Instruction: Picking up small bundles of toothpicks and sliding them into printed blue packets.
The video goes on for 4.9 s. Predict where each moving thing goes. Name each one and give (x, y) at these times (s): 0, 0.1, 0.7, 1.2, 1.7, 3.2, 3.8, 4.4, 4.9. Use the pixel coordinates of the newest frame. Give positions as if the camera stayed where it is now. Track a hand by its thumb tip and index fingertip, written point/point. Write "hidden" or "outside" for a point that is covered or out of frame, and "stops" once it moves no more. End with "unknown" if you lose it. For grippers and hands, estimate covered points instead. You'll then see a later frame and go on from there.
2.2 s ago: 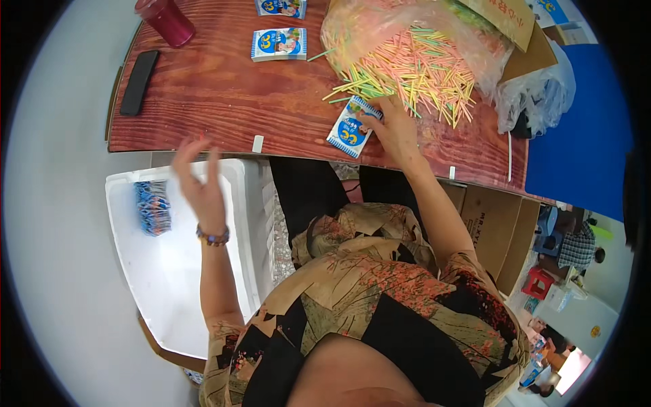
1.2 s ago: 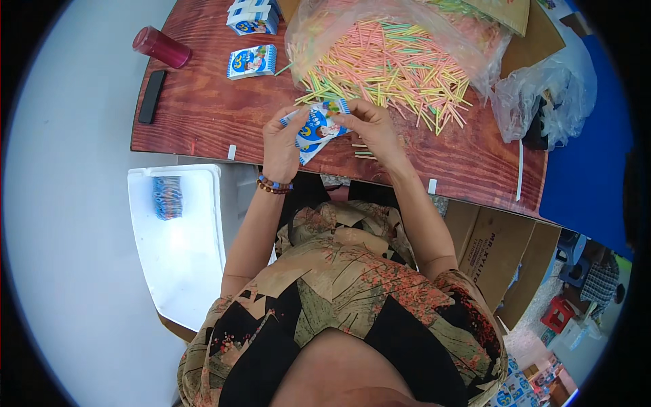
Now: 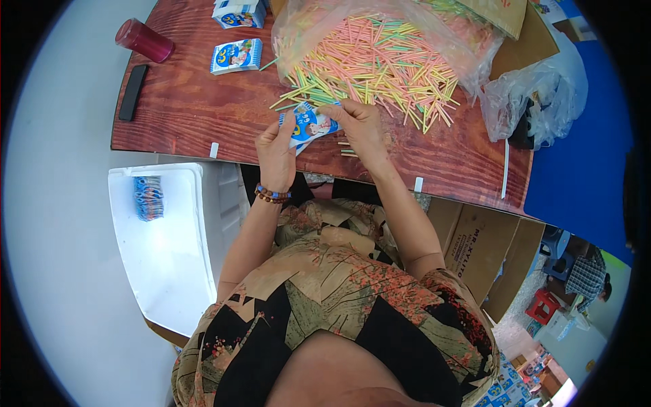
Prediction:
blue printed packet: (310, 123) (310, 120) (314, 122) (302, 121) (301, 121) (338, 71) (296, 65) (236, 85) (235, 70)
bundle of pastel sticks: hidden hidden hidden hidden (356, 29) (366, 56) hidden hidden hidden
left hand: (289, 116)/(300, 115) (283, 115)/(297, 115) (287, 115)/(301, 117) (273, 120)/(288, 122) (274, 119)/(287, 121) (312, 71)/(327, 73) (279, 72)/(291, 58) (228, 87)/(225, 82) (287, 133)/(271, 131)
right hand: (326, 111)/(326, 116) (340, 102)/(336, 99) (325, 139)/(316, 127) (350, 45)/(354, 37) (358, 36)/(359, 31) (378, 43)/(357, 30) (312, 55)/(302, 53) (243, 63)/(247, 61) (282, 83)/(283, 71)

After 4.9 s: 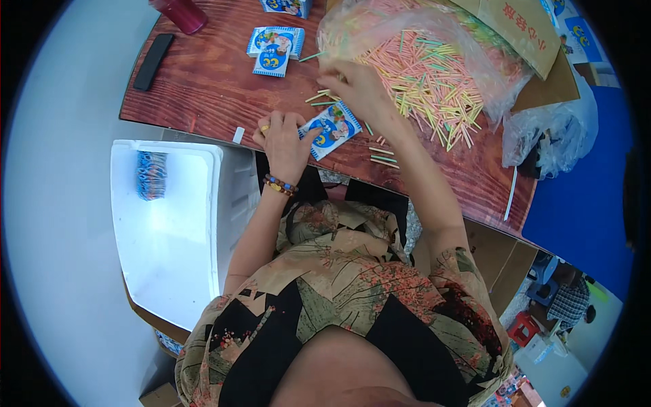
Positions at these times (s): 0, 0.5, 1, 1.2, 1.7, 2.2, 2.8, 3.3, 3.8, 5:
blue printed packet: (331, 129) (336, 124) (348, 115) (352, 123) (353, 123) (353, 118) (350, 119) (341, 118) (345, 117) (351, 97)
bundle of pastel sticks: hidden hidden hidden hidden hidden hidden hidden (402, 35) (428, 43) hidden
left hand: (316, 131)/(301, 126) (309, 119)/(303, 113) (320, 112)/(323, 105) (325, 115)/(328, 110) (329, 114)/(333, 110) (314, 108)/(328, 110) (320, 111)/(334, 119) (312, 112)/(327, 118) (317, 110)/(331, 116) (322, 91)/(340, 84)
right hand: (324, 80)/(325, 69) (348, 100)/(352, 87) (349, 113)/(347, 111) (354, 119)/(350, 116) (358, 116)/(354, 116) (373, 122)/(370, 109) (399, 58)/(400, 49) (402, 51)/(401, 36) (420, 44)/(412, 43) (384, 85)/(378, 59)

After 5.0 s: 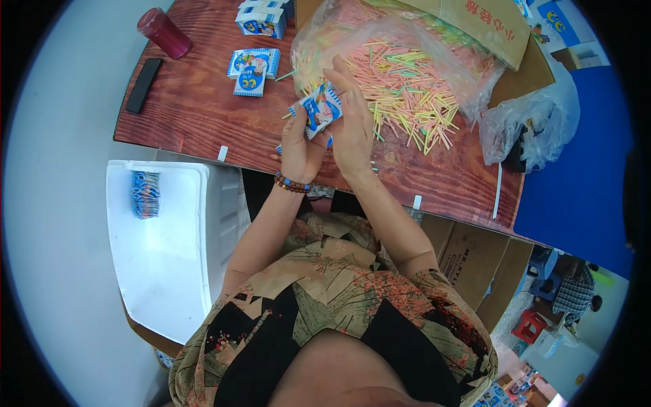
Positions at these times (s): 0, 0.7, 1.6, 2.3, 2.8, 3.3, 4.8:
blue printed packet: (318, 109) (246, 84) (248, 90) stops
blue printed packet: hidden (305, 145) (309, 141) (311, 125) (317, 128) (312, 135) (386, 67)
left hand: (295, 106)/(312, 98) (236, 100)/(230, 96) (297, 135)/(287, 132) (297, 122)/(302, 118) (293, 119)/(307, 121) (288, 124)/(302, 126) (366, 54)/(373, 60)
right hand: (347, 94)/(341, 70) (256, 67)/(261, 75) (321, 113)/(323, 104) (328, 125)/(329, 128) (338, 135)/(335, 119) (411, 62)/(406, 53) (370, 96)/(362, 98)

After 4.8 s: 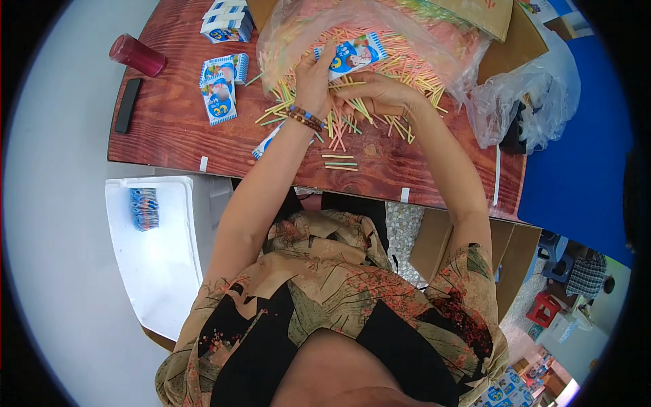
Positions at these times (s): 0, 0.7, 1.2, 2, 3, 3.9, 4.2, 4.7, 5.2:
blue printed packet: (351, 55) (321, 51) (313, 53) (300, 88) (282, 84) (267, 99) (258, 103) (261, 105) (255, 103)
bundle of pastel sticks: (348, 85) (356, 75) (359, 70) (342, 52) (322, 51) hidden hidden hidden hidden
left hand: (329, 45)/(338, 50) (298, 54)/(323, 52) (293, 56)/(317, 54) (274, 85)/(294, 79) (265, 82)/(281, 67) (246, 98)/(263, 85) (239, 104)/(254, 91) (248, 109)/(253, 95) (242, 104)/(251, 90)
right hand: (339, 88)/(333, 92) (344, 69)/(338, 61) (341, 70)/(336, 62) (344, 44)/(328, 38) (309, 53)/(291, 41) (332, 71)/(335, 66) (330, 66)/(335, 63) (298, 78)/(303, 71) (255, 100)/(268, 85)

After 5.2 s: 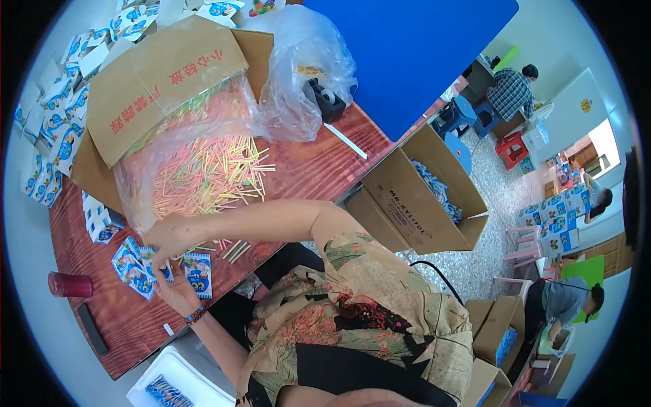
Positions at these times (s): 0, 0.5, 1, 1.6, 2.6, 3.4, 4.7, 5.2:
blue printed packet: (158, 265) (159, 272) (144, 283) stops
blue printed packet: (196, 275) (196, 275) (196, 275) (196, 275) (177, 270) (185, 267) (190, 265) (190, 259)
bundle of pastel sticks: hidden hidden hidden hidden hidden hidden (190, 161) (176, 150)
left hand: (154, 272)/(152, 259) (163, 283)/(156, 278) (155, 284)/(132, 301) (172, 281)/(149, 289) (171, 279)/(167, 273) (171, 277)/(177, 273) (178, 276)/(183, 271) (178, 272)/(183, 265)
right hand: (154, 262)/(154, 247) (160, 272)/(160, 263) (137, 274)/(131, 263) (199, 256)/(200, 244) (184, 251)/(188, 251) (194, 243)/(192, 240) (193, 154)/(185, 149) (181, 161)/(175, 158)

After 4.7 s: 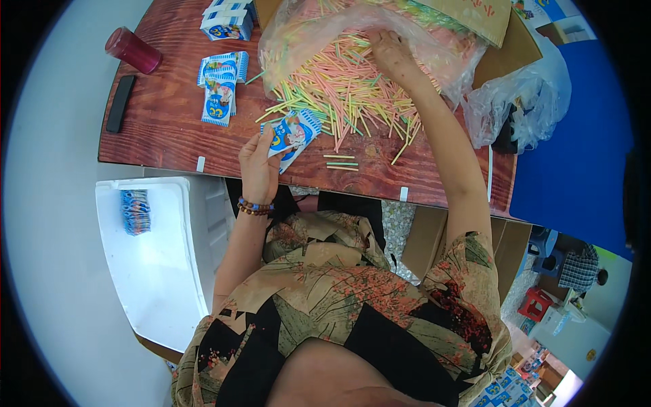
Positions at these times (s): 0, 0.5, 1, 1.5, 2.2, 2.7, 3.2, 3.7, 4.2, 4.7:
blue printed packet: (291, 132) (296, 128) (302, 101) (312, 95) (307, 92) (290, 73) (241, 80) (215, 94) (217, 100) (210, 105)
bundle of pastel sticks: (369, 48) (373, 28) (381, 42) (372, 60) (341, 66) (317, 54) hidden hidden hidden hidden
left hand: (265, 129)/(276, 129) (270, 126)/(281, 124) (278, 109)/(291, 113) (286, 100)/(300, 101) (284, 93)/(297, 82) (274, 78)/(289, 62) (228, 88)/(241, 71) (202, 103)/(216, 81) (208, 128)/(189, 125) (277, 136)/(263, 133)
right hand: (380, 46)/(375, 35) (369, 41)/(363, 32) (373, 40)/(366, 37) (363, 57)/(350, 54) (333, 62)/(318, 47) (313, 54)/(309, 33) (260, 82)/(257, 72) (227, 96)/(228, 92) (219, 83)/(229, 85) (302, 104)/(305, 101)

